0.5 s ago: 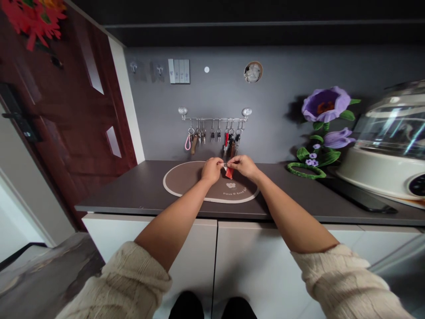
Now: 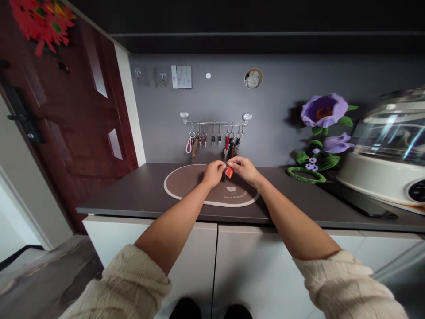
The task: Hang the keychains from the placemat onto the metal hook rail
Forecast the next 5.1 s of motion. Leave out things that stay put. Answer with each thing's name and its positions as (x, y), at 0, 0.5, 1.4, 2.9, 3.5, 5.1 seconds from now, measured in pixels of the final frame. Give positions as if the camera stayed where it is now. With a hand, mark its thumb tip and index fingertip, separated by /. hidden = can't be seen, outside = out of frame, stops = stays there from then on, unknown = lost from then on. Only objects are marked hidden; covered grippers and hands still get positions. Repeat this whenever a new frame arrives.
keychain with red tag: (229, 172) (228, 168) (252, 140) (244, 139) (244, 139) (239, 139)
keychain with pink loop: (189, 145) (189, 145) (189, 145) (189, 145) (189, 145) (196, 139)
left hand: (224, 165)/(227, 167) (225, 163)/(227, 164) (224, 167)/(225, 171) (225, 165)/(220, 157) (201, 201)/(185, 162) (208, 139)/(198, 138)
right hand: (228, 163)/(227, 164) (229, 162)/(229, 163) (252, 136)/(252, 136) (246, 146)/(247, 140) (232, 198)/(249, 165) (225, 140)/(245, 137)

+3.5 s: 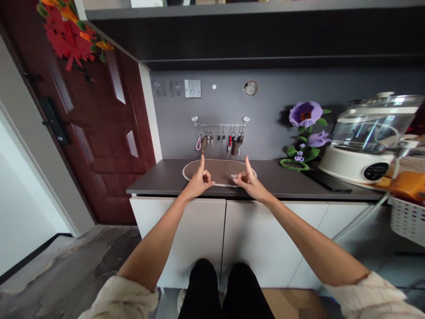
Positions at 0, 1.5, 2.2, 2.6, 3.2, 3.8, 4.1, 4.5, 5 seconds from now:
keychain with red tag: (242, 139) (240, 138) (244, 126) (249, 115) hidden hidden hidden hidden hidden
keychain with brown strap: (203, 144) (208, 139) (206, 128) (208, 119) (205, 164) stops
keychain with pink loop: (199, 143) (205, 139) (203, 127) (206, 117) (202, 144) (199, 169) hidden hidden hidden
silver keys with metal clasp: (210, 138) (212, 137) (210, 128) (212, 120) (208, 164) stops
small black-headed key: (218, 137) (218, 137) (218, 137) (218, 137) (218, 137) (218, 137) (220, 138) (223, 132) (221, 127)
small black-headed key: (224, 137) (224, 137) (224, 137) (224, 137) (224, 137) (224, 137) (225, 138) (227, 132) (224, 126)
bunch of red and black keychains: (232, 143) (234, 137) (240, 126) (243, 118) (235, 157) (229, 162) stops
left hand: (215, 182)/(202, 156) (215, 139)/(206, 137) (212, 130)/(205, 128) (216, 122)/(210, 119) (209, 168)/(208, 160) (206, 165)/(208, 159) (210, 169)/(208, 163) (208, 166)/(204, 163) (208, 164)/(207, 162)
right hand: (236, 179)/(247, 158) (229, 139)/(245, 136) (237, 128)/(246, 122) (241, 118)/(250, 111) (236, 165)/(229, 156) (226, 146)/(230, 141) (217, 139)/(227, 137) (223, 133)/(223, 133) (222, 128)/(221, 129)

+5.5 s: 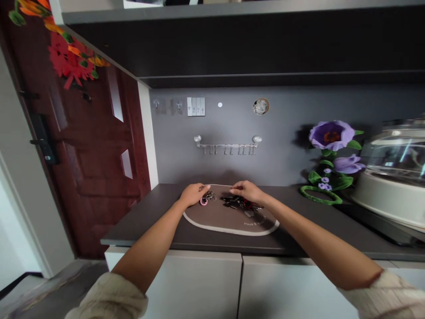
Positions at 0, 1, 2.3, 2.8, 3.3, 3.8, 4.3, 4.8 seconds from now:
keychain with brown strap: (208, 196) (208, 196) (208, 196) (208, 196) (207, 192) (208, 190) (211, 189) (211, 185)
left hand: (210, 186)/(207, 188) (204, 180)/(203, 201) (209, 192)/(208, 191) (207, 190)/(205, 194) (207, 184)/(204, 188) (206, 182)/(206, 186) (209, 181)/(208, 187) (207, 178)/(207, 185)
right hand: (230, 191)/(231, 192) (254, 181)/(256, 202) (221, 183)/(221, 181) (223, 189)/(219, 187) (223, 189)/(218, 187) (218, 186)/(216, 184) (219, 187)/(216, 188) (218, 184)/(217, 185)

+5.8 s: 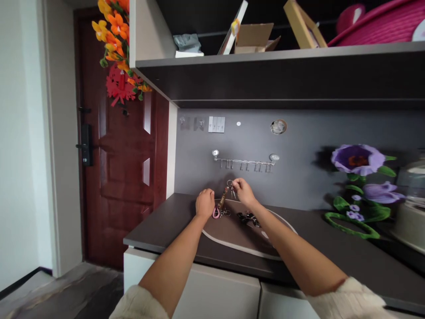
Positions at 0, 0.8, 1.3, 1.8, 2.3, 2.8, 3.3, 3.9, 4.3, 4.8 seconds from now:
keychain with brown strap: (224, 196) (219, 176) (217, 180) stops
keychain with pink loop: (216, 213) (216, 213) (216, 213) (216, 213) (216, 213) (214, 211) (214, 211) (220, 204) (222, 203) (222, 201)
left hand: (212, 192)/(214, 194) (210, 192)/(211, 194) (210, 192)/(211, 195) (211, 195)/(212, 196) (215, 202)/(217, 202) (215, 205)/(214, 204) (215, 204)/(216, 205) (221, 198)/(224, 198) stops
right hand: (234, 182)/(233, 185) (225, 166)/(222, 168) (224, 170)/(223, 172) (228, 176)/(225, 176) (233, 200)/(231, 199) (233, 203)/(228, 202) (232, 204)/(227, 202) (229, 204)/(227, 202) (229, 202)/(227, 201) (234, 196)/(232, 199)

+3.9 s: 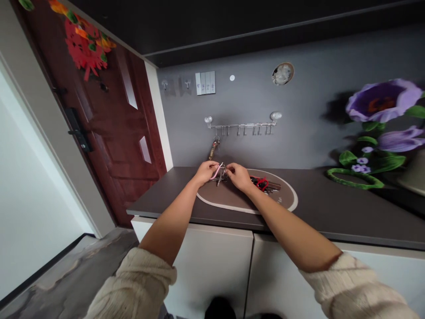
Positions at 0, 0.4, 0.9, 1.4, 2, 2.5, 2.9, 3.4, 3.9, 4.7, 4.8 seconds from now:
keychain with pink loop: (217, 172) (218, 171) (218, 168) (220, 174) (220, 164) (219, 147) (218, 145) (217, 146) (222, 148) stops
left hand: (219, 166)/(221, 166) (221, 165)/(223, 164) (220, 165)/(222, 165) (224, 168)/(225, 171) (213, 165)/(215, 167) (211, 165)/(214, 167) (211, 164)/(214, 167) (211, 163)/(213, 166) (210, 163)/(213, 166) (218, 175)/(225, 170) (218, 175)/(226, 172)
right hand: (227, 171)/(225, 169) (227, 168)/(225, 168) (231, 163)/(229, 165) (234, 161)/(231, 163) (233, 152)/(228, 153) (229, 134)/(225, 134) (227, 134)/(225, 132) (226, 135)/(226, 134) (228, 139)/(227, 137) (233, 163)/(232, 161) (234, 166)/(232, 164)

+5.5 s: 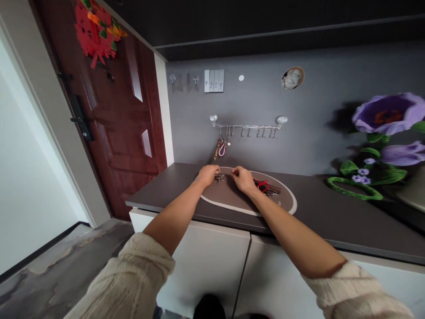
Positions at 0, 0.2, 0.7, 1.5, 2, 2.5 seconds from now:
left hand: (218, 172)/(220, 173) (218, 170)/(220, 171) (219, 165)/(222, 166) (226, 164)/(224, 162) stops
right hand: (234, 175)/(231, 173) (234, 175)/(230, 173) (234, 174)/(230, 172) (233, 168)/(230, 168) (228, 168)/(226, 169) (229, 167)/(229, 168)

